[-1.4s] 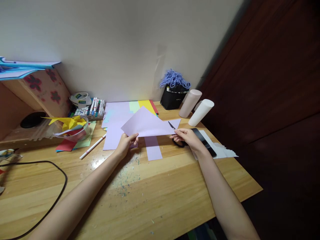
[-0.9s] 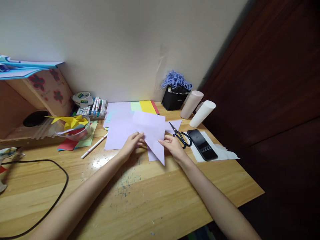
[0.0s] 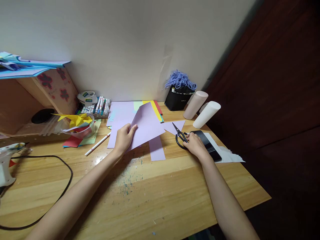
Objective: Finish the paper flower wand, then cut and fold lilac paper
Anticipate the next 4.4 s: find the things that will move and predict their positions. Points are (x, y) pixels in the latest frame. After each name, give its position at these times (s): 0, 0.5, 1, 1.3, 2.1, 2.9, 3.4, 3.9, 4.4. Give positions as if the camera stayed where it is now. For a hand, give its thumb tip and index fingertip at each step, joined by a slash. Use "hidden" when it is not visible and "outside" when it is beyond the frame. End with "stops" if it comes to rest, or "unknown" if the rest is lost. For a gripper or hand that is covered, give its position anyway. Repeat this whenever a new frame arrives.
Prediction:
lilac paper sheet with a slanted edge: (145, 126) (139, 122) (137, 116) (144, 123) (143, 124) (144, 126) (145, 129) (146, 131) (145, 132)
black scissors: (181, 135) (171, 135) (151, 156) (154, 154) (152, 153) (153, 153) (154, 152) stops
left hand: (136, 126)/(130, 134) (129, 121)/(122, 129) (126, 118)/(121, 126) (133, 122)/(125, 131) (133, 123)/(123, 131) (135, 124)/(126, 132) (138, 126)/(130, 134) (141, 127)/(133, 135) (141, 128)/(133, 136)
right hand: (184, 143)/(187, 138) (167, 144)/(168, 140) (162, 150)/(148, 164) (161, 148)/(149, 161) (155, 151)/(151, 159) (152, 150)/(151, 158) (155, 148)/(151, 158) stops

